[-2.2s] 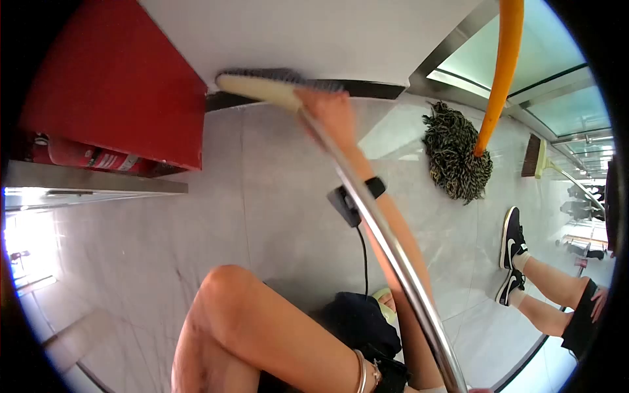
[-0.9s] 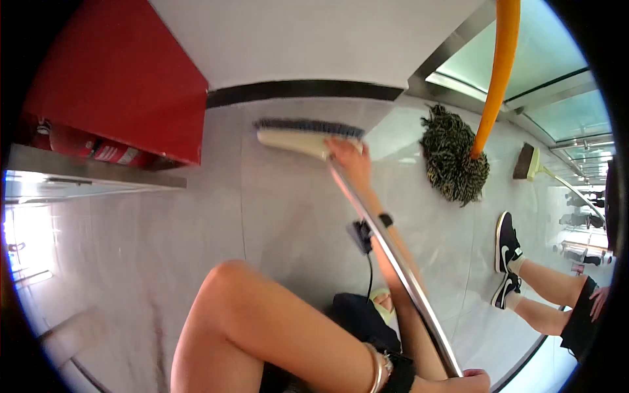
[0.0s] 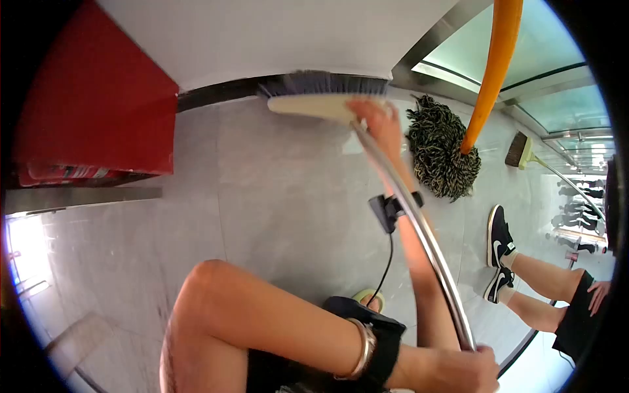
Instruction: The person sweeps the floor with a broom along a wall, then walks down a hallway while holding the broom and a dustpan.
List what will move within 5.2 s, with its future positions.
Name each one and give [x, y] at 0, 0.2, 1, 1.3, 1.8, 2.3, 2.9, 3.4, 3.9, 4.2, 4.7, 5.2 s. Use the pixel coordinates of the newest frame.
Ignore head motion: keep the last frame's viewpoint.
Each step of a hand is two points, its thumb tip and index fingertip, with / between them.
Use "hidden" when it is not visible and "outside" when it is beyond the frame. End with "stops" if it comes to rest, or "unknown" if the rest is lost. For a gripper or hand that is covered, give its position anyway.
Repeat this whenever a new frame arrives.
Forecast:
cream broom with gray bristles and steel handle: [332, 108] [336, 131] [342, 99] [315, 116] [287, 128] [269, 138] [307, 98] [356, 111] [390, 112] [373, 133] [312, 131] [296, 111]
left hand: [471, 392]/[471, 383] [453, 359]/[458, 351] [467, 373]/[459, 367] [456, 350]/[449, 345] [428, 336]/[424, 331] [421, 347]/[418, 344] [440, 387]/[434, 380] [450, 367]/[455, 360] [456, 328]/[457, 324] [423, 325]/[422, 318] [425, 330]/[419, 322] [415, 347]/[414, 345]
right hand: [357, 125]/[351, 109] [354, 148]/[354, 132] [364, 148]/[355, 154] [341, 161]/[334, 168] [311, 170]/[308, 178] [295, 179]/[292, 183] [339, 164]/[336, 167] [381, 163]/[375, 165] [415, 170]/[407, 172] [393, 189]/[388, 192] [346, 183]/[341, 189] [339, 177]/[330, 181]

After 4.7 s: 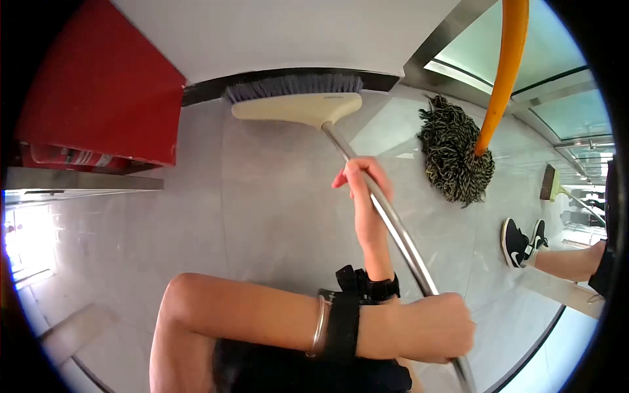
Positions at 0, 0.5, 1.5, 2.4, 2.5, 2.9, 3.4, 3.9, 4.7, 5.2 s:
cream broom with gray bristles and steel handle: [311, 110] [290, 83] [259, 101] [306, 99] [316, 114] [336, 95] [336, 99] [266, 107] [248, 96] [284, 95]
left hand: [432, 342]/[426, 332] [420, 360]/[419, 358] [409, 351]/[412, 344] [436, 358]/[437, 359] [422, 332]/[421, 332] [441, 353]/[437, 355] [436, 343]/[434, 345] [411, 330]/[409, 329] [405, 344]/[407, 347] [424, 357]/[424, 357]
right hand: [349, 169]/[343, 177] [337, 157]/[329, 164] [304, 159]/[300, 166] [350, 154]/[344, 159] [350, 166]/[345, 170] [379, 156]/[373, 164] [374, 168]/[369, 172] [317, 168]/[313, 173] [299, 159]/[294, 167] [338, 165]/[335, 169]

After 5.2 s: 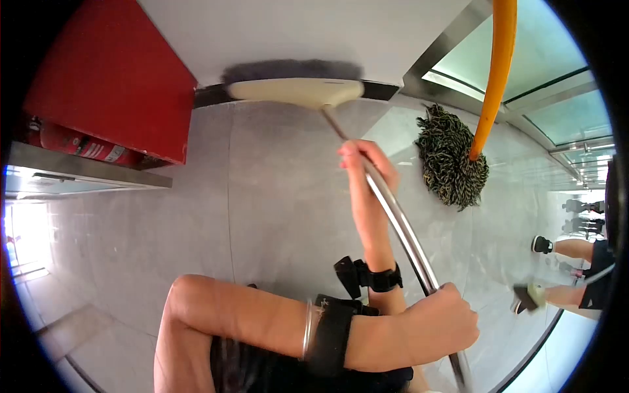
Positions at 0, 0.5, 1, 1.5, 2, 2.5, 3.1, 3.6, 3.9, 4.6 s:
cream broom with gray bristles and steel handle: [310, 94] [355, 100] [381, 118] [298, 102] [304, 86] [336, 110] [350, 134] [372, 127] [328, 135] [311, 106]
left hand: [432, 329]/[432, 328] [439, 331]/[435, 332] [435, 318]/[432, 320] [449, 326]/[448, 325] [422, 318]/[419, 316] [417, 310]/[416, 310] [411, 310]/[413, 308] [427, 323]/[429, 319] [399, 308]/[401, 305] [413, 303]/[413, 303]
right hand: [352, 154]/[348, 159] [385, 161]/[386, 162] [408, 177]/[406, 177] [357, 166]/[353, 165] [344, 157]/[339, 158] [365, 163]/[361, 165] [371, 175]/[370, 177] [393, 177]/[389, 176] [354, 176]/[354, 174] [341, 154]/[336, 154]

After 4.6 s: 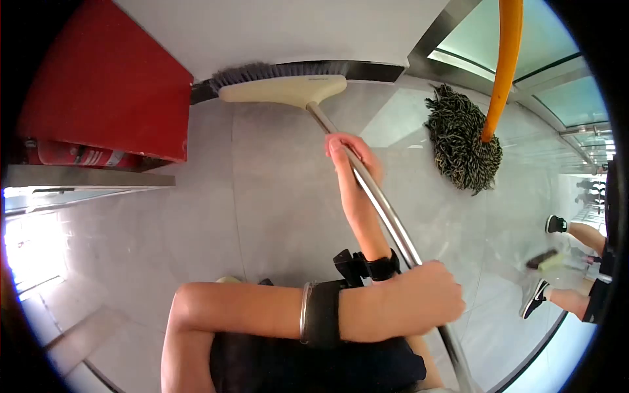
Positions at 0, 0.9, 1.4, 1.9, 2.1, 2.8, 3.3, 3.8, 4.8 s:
cream broom with gray bristles and steel handle: [296, 92] [303, 96] [301, 131] [296, 133] [295, 135] [255, 138] [287, 134] [288, 130] [263, 141]
left hand: [419, 307]/[419, 307] [422, 312]/[422, 312] [392, 300]/[393, 298] [394, 304]/[391, 303] [391, 305]/[390, 303] [411, 290]/[409, 287] [421, 301]/[423, 292] [440, 285]/[442, 276] [433, 256]/[434, 246]
right hand: [335, 143]/[331, 142] [337, 154]/[337, 148] [337, 188]/[330, 175] [334, 192]/[327, 178] [335, 193]/[326, 179] [299, 185]/[296, 175] [331, 178]/[330, 168] [334, 164]/[332, 158] [311, 168]/[306, 161]

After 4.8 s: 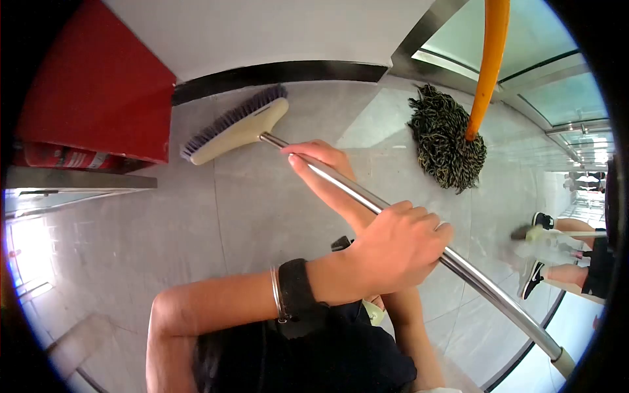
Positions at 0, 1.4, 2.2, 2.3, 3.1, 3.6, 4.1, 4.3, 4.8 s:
cream broom with gray bristles and steel handle: [250, 131] [305, 141] [349, 151] [387, 137] [254, 154] [256, 160] [155, 168] [157, 170] [191, 170]
left hand: [430, 253]/[431, 243] [458, 311]/[469, 304] [437, 285]/[450, 275] [472, 275]/[485, 264] [444, 252]/[441, 231] [394, 273]/[391, 264] [352, 195]/[345, 188] [320, 182]/[314, 176] [393, 247]/[388, 246]
right hand: [300, 162]/[294, 155] [369, 194]/[366, 186] [401, 211]/[400, 196] [435, 195]/[432, 183] [341, 160]/[331, 149] [325, 212]/[333, 204] [227, 177]/[221, 161] [229, 176]/[224, 163] [263, 201]/[255, 196]

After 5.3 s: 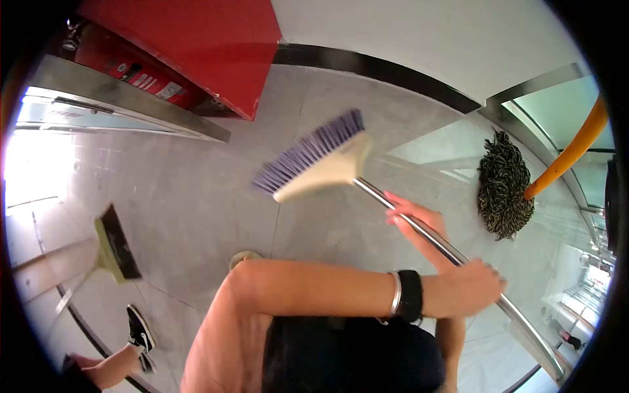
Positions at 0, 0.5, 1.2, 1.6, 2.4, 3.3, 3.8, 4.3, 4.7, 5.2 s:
cream broom with gray bristles and steel handle: [336, 170] [280, 158] [351, 188] [320, 179] [352, 133] [429, 182] [384, 201] [425, 189] [383, 201] [391, 156]
left hand: [481, 294]/[487, 284] [485, 206]/[494, 192] [555, 275]/[577, 241] [477, 237]/[492, 220] [490, 288]/[497, 273] [451, 308]/[457, 302] [469, 318]/[474, 308] [455, 317]/[458, 306] [477, 340]/[482, 321] [448, 297]/[448, 290]
right hand: [399, 219]/[391, 212] [371, 171]/[357, 165] [437, 218]/[425, 213] [388, 199]/[378, 195] [418, 188]/[411, 180] [450, 241]/[451, 242] [458, 256]/[443, 254] [455, 250]/[447, 254] [451, 247]/[441, 249] [428, 213]/[428, 220]

